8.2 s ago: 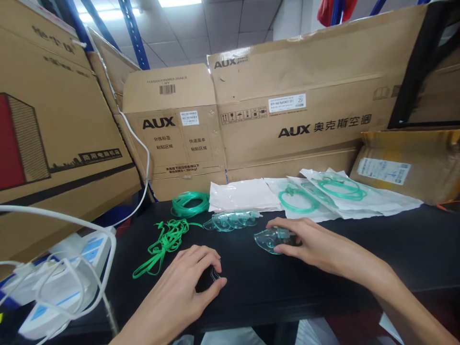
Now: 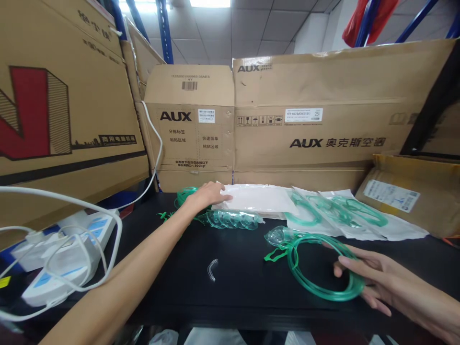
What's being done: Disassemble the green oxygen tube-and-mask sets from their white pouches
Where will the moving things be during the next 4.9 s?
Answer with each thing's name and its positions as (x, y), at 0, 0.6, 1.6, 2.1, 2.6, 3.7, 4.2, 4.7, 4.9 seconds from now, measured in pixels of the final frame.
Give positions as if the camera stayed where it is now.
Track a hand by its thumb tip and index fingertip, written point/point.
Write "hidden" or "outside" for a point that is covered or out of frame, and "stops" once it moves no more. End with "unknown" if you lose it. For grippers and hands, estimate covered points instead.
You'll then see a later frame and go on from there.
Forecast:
coiled green oxygen tube: (326, 267) (324, 271) (318, 283) (293, 276) (294, 284) (319, 303) (318, 298) (318, 297) (324, 301)
clear green oxygen mask: (279, 237) (278, 237) (268, 241) (249, 244) (251, 243) (275, 257) (272, 267) (260, 253) (256, 252)
green elastic strap: (275, 255) (273, 254) (264, 263) (248, 275) (247, 275) (278, 248) (278, 278) (243, 252) (229, 241)
left hand: (233, 198)/(226, 190) (223, 190)/(219, 184) unknown
right hand: (338, 260)/(335, 268) (337, 268)/(333, 274) (327, 273)/(311, 257) (301, 249)/(296, 237) (271, 240)/(265, 243) (293, 260)/(283, 268) (298, 256)/(289, 266) (290, 255)/(282, 254) (299, 264)/(286, 264)

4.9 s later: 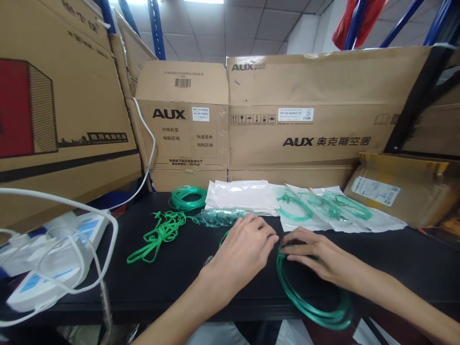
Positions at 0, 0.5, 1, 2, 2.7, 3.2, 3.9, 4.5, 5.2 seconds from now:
coiled green oxygen tube: (313, 288) (320, 294) (319, 297) (256, 188) (187, 193) stops
clear green oxygen mask: (251, 247) (242, 245) (242, 245) (242, 245) (242, 245) (243, 245) (266, 213) (259, 219) (267, 227)
green elastic strap: (224, 238) (229, 242) (229, 242) (229, 242) (229, 242) (228, 247) (256, 239) (250, 253) (243, 268)
left hand: (279, 238)/(278, 242) (287, 264)/(284, 262) (306, 265)/(293, 252) (244, 174)/(242, 180) (180, 187)/(173, 186) (237, 238)/(230, 240) (259, 222)/(261, 221) (257, 234)/(260, 236) (257, 235)/(262, 238)
right hand: (291, 256)/(280, 257) (295, 257)/(294, 264) (299, 257)/(294, 247) (334, 242)/(330, 225) (328, 246)/(321, 233) (264, 252)/(253, 241) (264, 220)/(262, 208) unknown

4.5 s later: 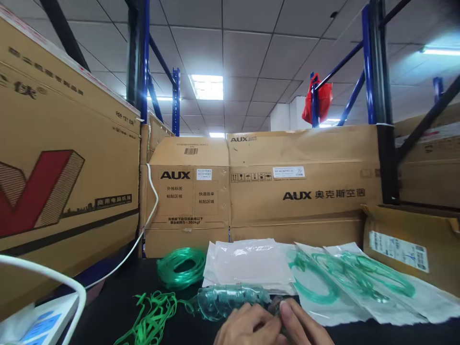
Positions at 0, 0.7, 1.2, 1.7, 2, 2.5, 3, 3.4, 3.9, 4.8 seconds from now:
clear green oxygen mask: (277, 309) (289, 326) (314, 306) (298, 318) (304, 317) (300, 332) (320, 301) (312, 314) (306, 318) (286, 312)
green elastic strap: outside outside (257, 310) outside outside (279, 310) (256, 325) (247, 328) (148, 331) (166, 317)
left hand: (277, 336)/(282, 337) (278, 337)/(285, 342) (251, 300)/(254, 310) (291, 342)/(293, 331) (272, 323)/(276, 331) (280, 324)/(285, 324) (259, 305)/(261, 311) (249, 290)/(248, 291) (165, 285)/(157, 284) (272, 300)/(282, 310)

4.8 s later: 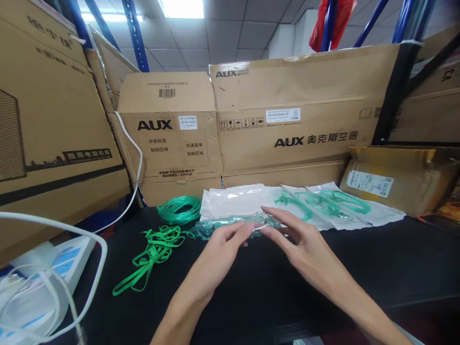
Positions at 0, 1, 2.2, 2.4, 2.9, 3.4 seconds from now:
clear green oxygen mask: (263, 226) (258, 245) (257, 238) (260, 240) (262, 248) (261, 243)
left hand: (254, 222)/(262, 228) (256, 241)/(260, 234) (260, 234)/(259, 240) (262, 239)/(261, 241) (263, 255)/(263, 234) (259, 251)/(259, 229)
right hand: (263, 227)/(259, 209) (258, 239)/(251, 229) (259, 236)/(252, 224) (261, 232)/(252, 220) (262, 238)/(253, 233) (260, 248)/(255, 234)

